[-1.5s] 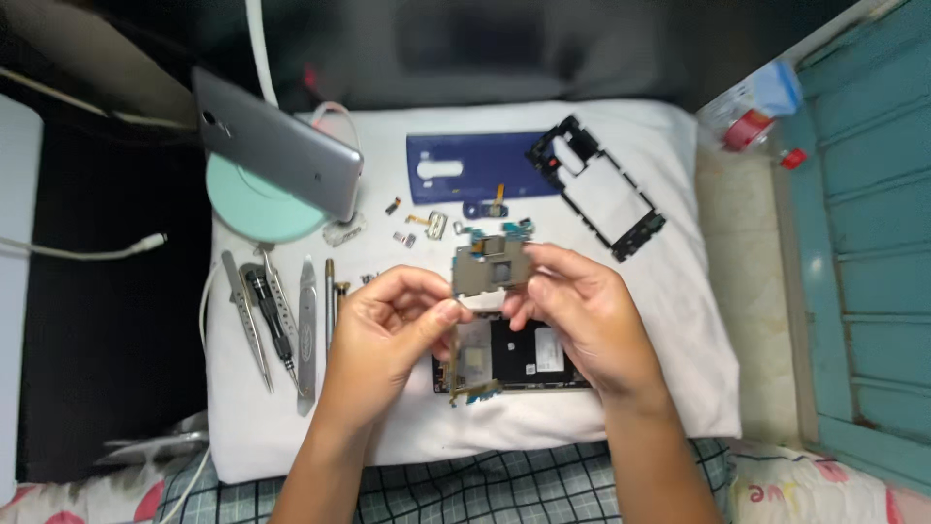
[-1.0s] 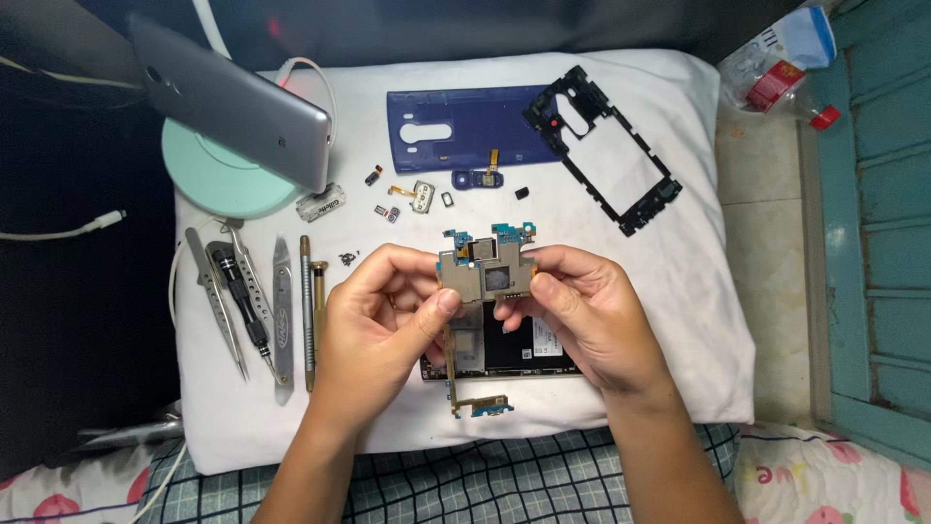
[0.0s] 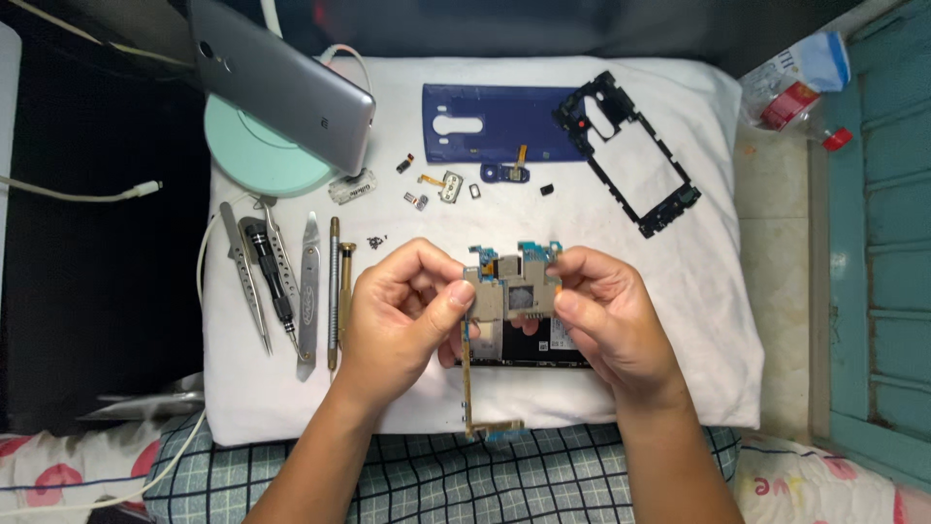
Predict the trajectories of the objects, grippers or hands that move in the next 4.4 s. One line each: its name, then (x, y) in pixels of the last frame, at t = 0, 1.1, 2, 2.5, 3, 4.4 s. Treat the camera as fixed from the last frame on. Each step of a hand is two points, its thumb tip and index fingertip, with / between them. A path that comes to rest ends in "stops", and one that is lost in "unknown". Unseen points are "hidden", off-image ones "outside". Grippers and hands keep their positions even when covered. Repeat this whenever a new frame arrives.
small square rear camera module: (508, 266) (520, 281) (508, 277) (498, 280) (495, 281) (492, 276)
left hand: (468, 288)/(470, 287) (484, 301)/(484, 298) (485, 279)/(477, 271) (475, 279)/(469, 272) (470, 279)/(462, 281) (474, 291)/(484, 287)
right hand: (552, 301)/(536, 277) (557, 328)/(544, 293) (529, 323)/(546, 304) (524, 330)/(539, 306) (528, 327)/(535, 296) (530, 296)/(532, 281)

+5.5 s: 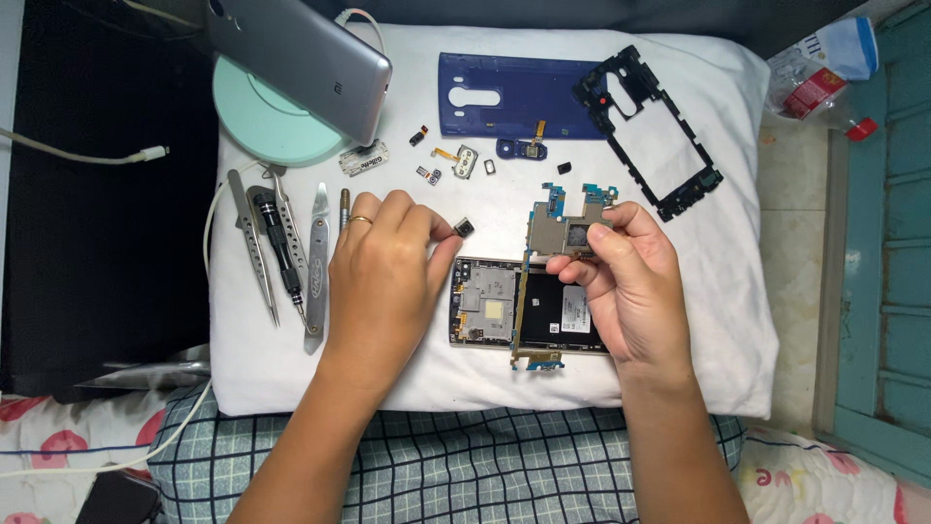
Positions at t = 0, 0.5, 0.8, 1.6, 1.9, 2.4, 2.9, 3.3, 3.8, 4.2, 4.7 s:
blue phone motherboard with metal shields: (564, 234) (563, 236) (562, 237) (555, 242) (551, 245) (551, 245) (535, 256) (530, 265) (532, 261) stops
small square rear camera module: (464, 229) (460, 222) (449, 211) (440, 196) stops
left hand: (455, 241)/(435, 241) (452, 236)/(428, 230) (455, 229)/(431, 223) (442, 228)/(453, 219) (434, 234)/(445, 220) (490, 272)/(490, 237) (497, 301)/(496, 294) (494, 294)/(491, 310) (487, 296)/(501, 299) (490, 321)/(505, 297) (486, 310)/(509, 290)
right hand: (594, 231)/(606, 222) (592, 231)/(604, 224) (591, 232)/(604, 224) (585, 236)/(597, 230) (580, 239)/(592, 232) (577, 241)/(593, 239) (572, 253)/(579, 249) (570, 260)/(576, 261) (575, 250)/(579, 255) (578, 251)/(574, 251) (580, 253)/(573, 245)

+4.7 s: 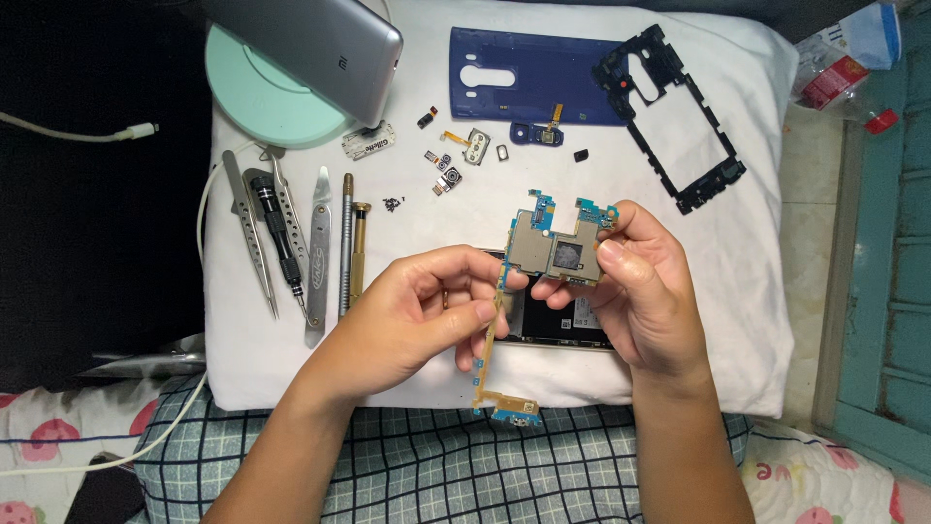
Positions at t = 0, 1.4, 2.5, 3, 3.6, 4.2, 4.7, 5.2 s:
blue phone motherboard with metal shields: (550, 250) (542, 270) (532, 285) (533, 290) (533, 287) (531, 287) (519, 285) (540, 279)
left hand: (498, 307)/(521, 285) (504, 297)/(507, 292) (501, 292)/(489, 304) (506, 303)/(493, 302) (508, 306)/(489, 304) (506, 300)/(491, 300) (483, 298)/(479, 284) (509, 302)/(511, 289)
right hand: (596, 248)/(588, 238) (551, 274)/(559, 266) (568, 271)/(567, 286) (573, 281)/(562, 284) (543, 291)/(549, 284) (554, 294)/(553, 277) (517, 334)/(506, 334) (543, 331)/(530, 313)

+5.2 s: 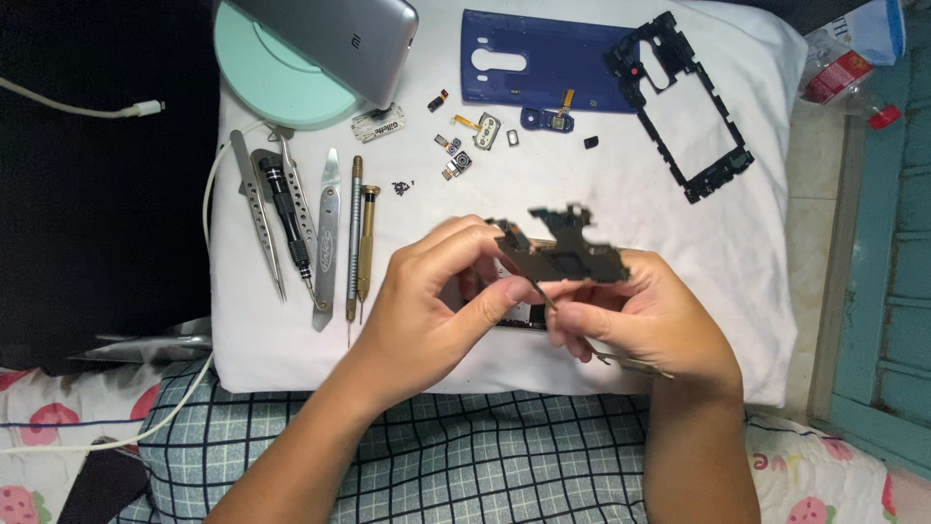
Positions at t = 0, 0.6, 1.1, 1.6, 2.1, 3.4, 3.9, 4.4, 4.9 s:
blue phone motherboard with metal shields: (560, 258) (756, 135) (691, 124) (678, 126) (690, 124) (635, 75) stops
opened phone chassis: (532, 311) (532, 311) (532, 311) (532, 311) (532, 311) (532, 311) (555, 283) stops
left hand: (525, 282)/(527, 271) (460, 292)/(512, 287) (468, 297)/(509, 287) (476, 303)/(508, 292) (454, 276)/(500, 264) (462, 229)/(403, 257) (421, 210)/(428, 204) (309, 190)/(311, 195) (322, 222)/(303, 226)
right hand: (556, 314)/(543, 297) (694, 204)/(695, 179) (739, 175)/(738, 151) (731, 173)/(728, 152) (745, 166)/(740, 146) (544, 345)/(554, 233) (528, 337)/(531, 226) stops

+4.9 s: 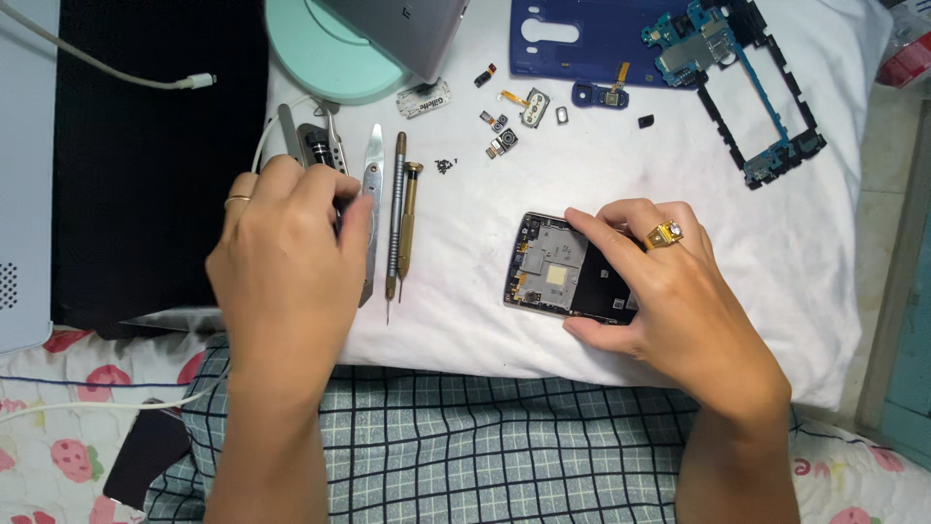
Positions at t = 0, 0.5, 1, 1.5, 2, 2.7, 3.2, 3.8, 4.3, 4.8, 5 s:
opened phone chassis: (596, 274) (596, 274) (624, 268) (624, 268) (624, 268) (624, 268) (624, 268) (604, 275) stops
flat metal pry tool: (371, 214) (371, 213) (403, 214) (552, 298) (553, 303) (559, 298) (372, 189) (373, 219) (384, 160) stops
gray ribbed screwdriver with brass cap: (396, 218) (396, 218) (396, 218) (396, 218) (396, 218) (396, 218) (396, 218) (396, 218) (387, 197) (447, 190) (421, 192)
left hand: (365, 201)/(346, 204) (369, 196)/(347, 186) (406, 202)/(385, 225) (547, 308)/(520, 316) (545, 318)/(524, 322) (553, 313)/(534, 315) (376, 188)/(363, 182) (405, 204)/(379, 203) (382, 209)/(370, 211) (463, 224)/(453, 188) (454, 226)/(440, 205)
right hand: (572, 325)/(573, 215) (578, 330)/(581, 221) (573, 284)/(599, 205) (573, 286)/(563, 290) (582, 283)/(565, 300) (612, 262)/(588, 278) (720, 224)/(681, 285) (573, 333)/(588, 222) (570, 332)/(575, 220) (588, 332)/(574, 218) (587, 331)/(578, 211)

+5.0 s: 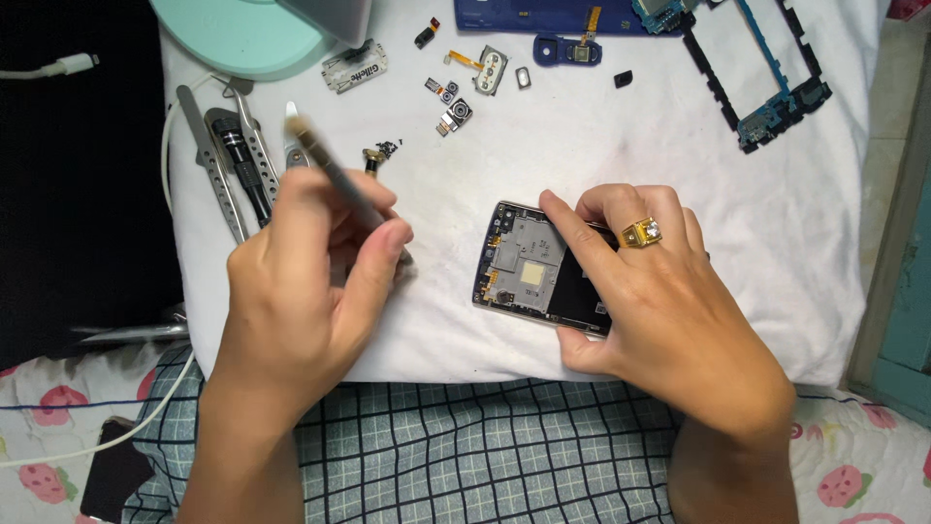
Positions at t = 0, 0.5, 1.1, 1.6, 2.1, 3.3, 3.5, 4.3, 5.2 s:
opened phone chassis: (573, 271) (576, 264) (574, 263) (574, 263) (579, 240) (594, 227) (595, 227) (595, 238) (599, 225)
gray ribbed screwdriver with brass cap: (349, 191) (321, 169) (367, 188) (355, 193) (358, 209) (449, 281) (434, 261) (418, 275) (475, 334)
left hand: (394, 229)/(374, 205) (381, 228)/(357, 211) (421, 238)/(409, 216) (428, 242)/(412, 222) (442, 252)/(425, 229) (477, 294)/(485, 284) (481, 283)/(466, 265) (475, 293)/(447, 280) (485, 307)/(498, 288)
right hand: (565, 326)/(547, 194) (583, 324)/(552, 204) (588, 322)/(551, 215) (582, 324)/(552, 216) (584, 284)/(567, 191) (589, 276)/(580, 177) (585, 283)/(577, 172) (577, 273)/(586, 177) (565, 275)/(592, 151)

